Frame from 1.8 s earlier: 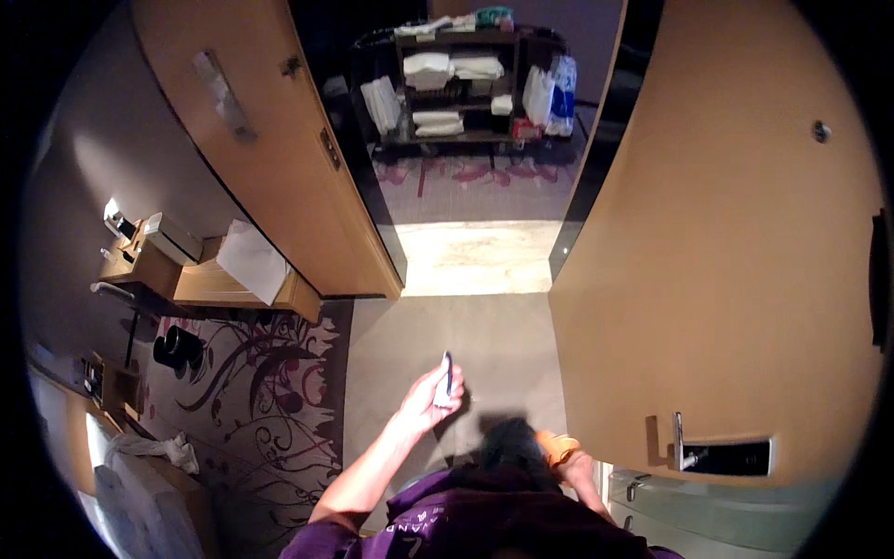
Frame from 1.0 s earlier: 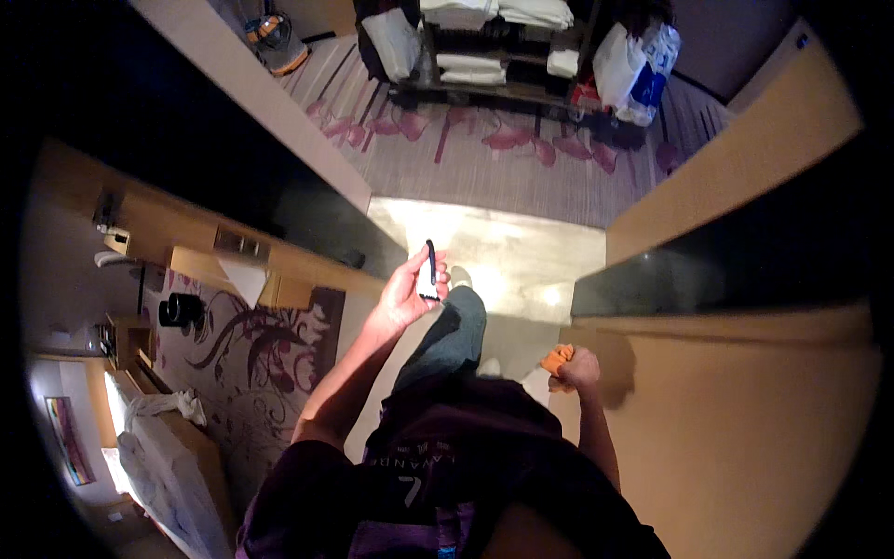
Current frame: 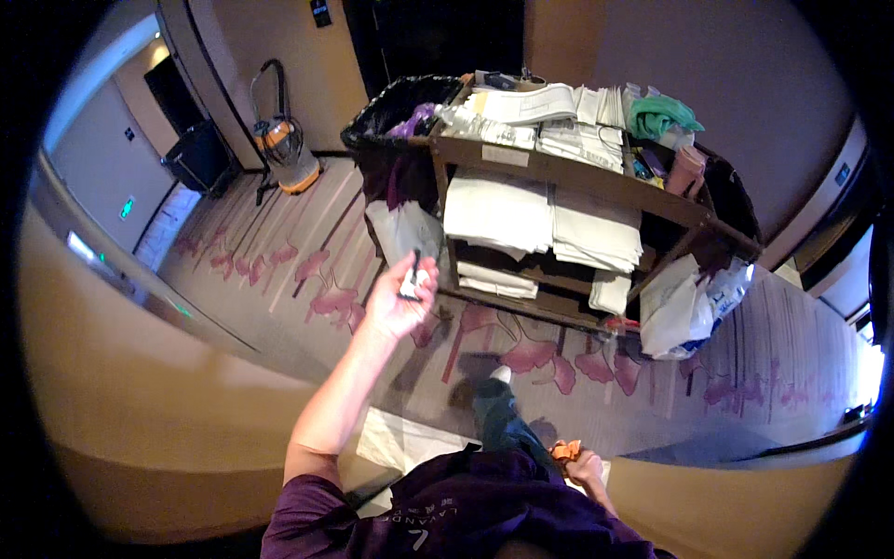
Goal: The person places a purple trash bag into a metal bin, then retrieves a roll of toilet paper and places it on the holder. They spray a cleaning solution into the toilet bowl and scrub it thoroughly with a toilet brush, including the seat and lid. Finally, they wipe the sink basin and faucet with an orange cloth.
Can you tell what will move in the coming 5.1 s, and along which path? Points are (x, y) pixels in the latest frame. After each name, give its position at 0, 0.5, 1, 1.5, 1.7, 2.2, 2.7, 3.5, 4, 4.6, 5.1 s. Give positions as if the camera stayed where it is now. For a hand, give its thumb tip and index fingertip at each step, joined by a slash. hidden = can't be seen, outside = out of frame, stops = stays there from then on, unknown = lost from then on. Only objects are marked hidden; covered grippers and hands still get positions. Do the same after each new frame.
orange cloth: (566, 453) (560, 365) (581, 417) (500, 509) (510, 537) outside outside hidden hidden hidden hidden
left hand: (408, 254)/(426, 261) (374, 79)/(366, 85) (601, 270)/(620, 267) (547, 450)/(558, 478) (538, 508)/(553, 526) outside outside unknown
right hand: (565, 458)/(575, 458) (571, 373)/(581, 371) (571, 422)/(578, 432) (497, 502)/(496, 511) (504, 535)/(503, 542) outside outside unknown

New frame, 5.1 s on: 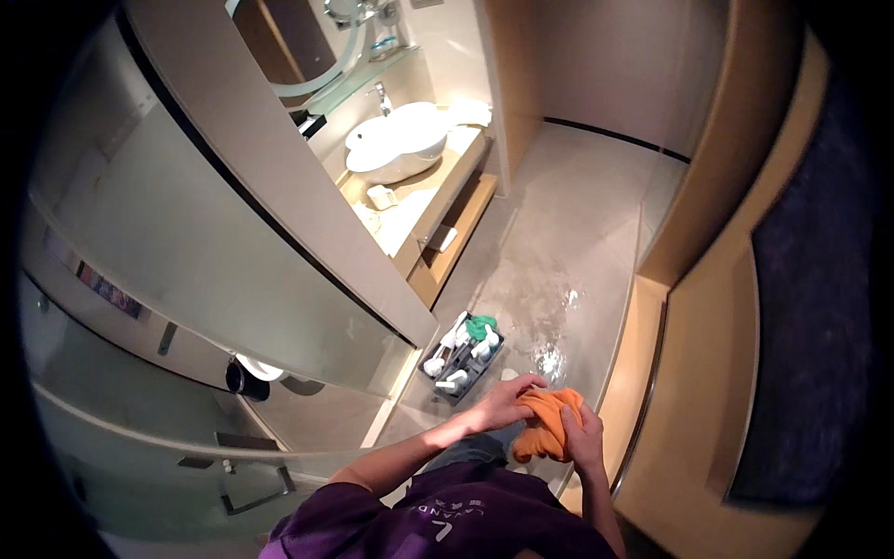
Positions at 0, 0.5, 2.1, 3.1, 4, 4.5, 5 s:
orange cloth: (546, 423) (554, 248) (470, 134) (429, 147) (404, 169) (388, 161) (372, 152)
white square mug: (381, 197) (381, 197) (381, 197) (373, 206) (374, 196) (363, 189) (359, 195)
left hand: (529, 408)/(542, 384) (537, 241)/(542, 224) (389, 210)/(397, 213) (384, 209)/(392, 205) (387, 197)/(395, 193) (376, 192)/(384, 189) (371, 201)/(379, 199)
right hand: (564, 407)/(561, 400) (556, 248)/(559, 231) (475, 110)/(468, 125) (435, 144)/(433, 150) (410, 173)/(399, 173) (381, 171)/(377, 167) (362, 162)/(356, 153)

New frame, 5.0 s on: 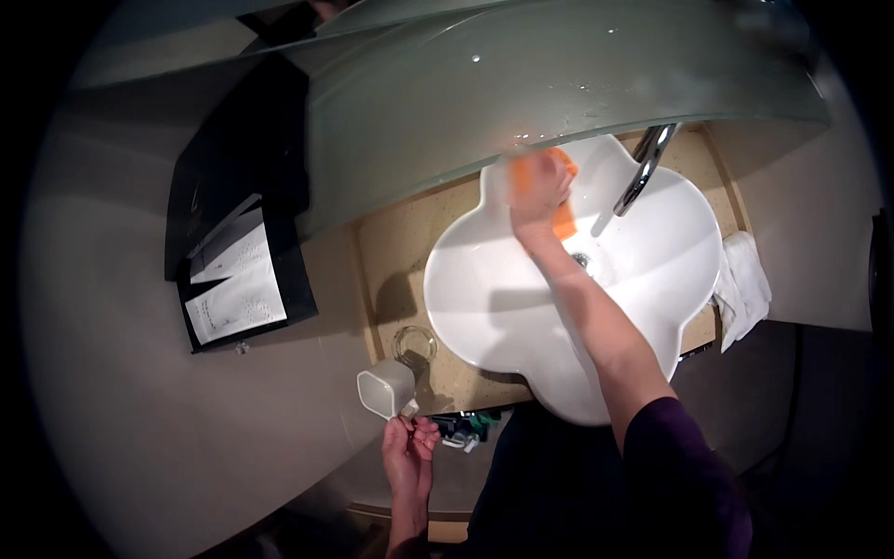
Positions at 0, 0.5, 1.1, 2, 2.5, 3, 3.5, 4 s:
orange cloth: (546, 186) (593, 136) (593, 292) (521, 283) (634, 322) (575, 285) (639, 156) (634, 272)
white square mug: (387, 389) (384, 367) (376, 388) (408, 411) (402, 407) (406, 399) (437, 383) (517, 331)
left hand: (394, 421)/(409, 427) (387, 402)/(398, 411) (385, 424)/(398, 432) (420, 447)/(436, 456) (413, 445)/(433, 457) (422, 437)/(439, 449) (455, 428)/(476, 436) (517, 367)/(535, 380)
right hand: (512, 190)/(512, 162) (563, 160)/(555, 131) (596, 298)/(582, 286) (541, 307)/(511, 293) (621, 349)/(602, 338) (595, 285)/(572, 262) (644, 127)/(634, 119) (655, 257)/(622, 215)

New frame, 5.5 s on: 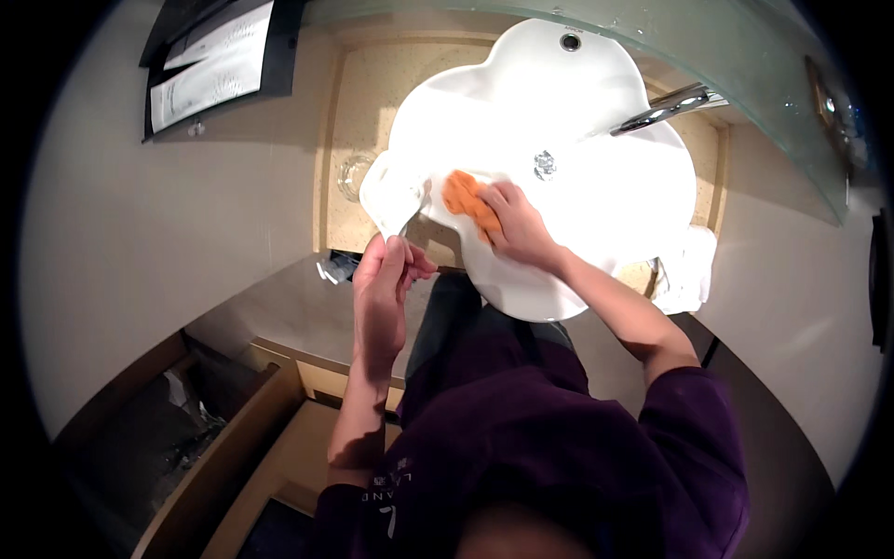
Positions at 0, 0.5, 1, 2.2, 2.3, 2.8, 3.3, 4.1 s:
orange cloth: (472, 203) (479, 101) (559, 221) (607, 210) (601, 214) (622, 212) (624, 212) (629, 219)
white square mug: (393, 193) (377, 168) (509, 145) (553, 142) (567, 142) (580, 149) (577, 144) (537, 151)
left hand: (393, 238)/(410, 259) (372, 225)/(386, 245) (494, 167)/(496, 187) (538, 165)/(538, 180) (550, 161)/(546, 178) (553, 156)/(546, 173) (552, 155)/(546, 172) (543, 166)/(522, 166)
right hand: (493, 226)/(485, 199) (456, 132)/(460, 101) (563, 251)/(554, 242) (638, 208)/(628, 202) (630, 222)/(622, 216) (659, 213)/(648, 234) (660, 217)/(645, 221) (666, 208)/(653, 207)

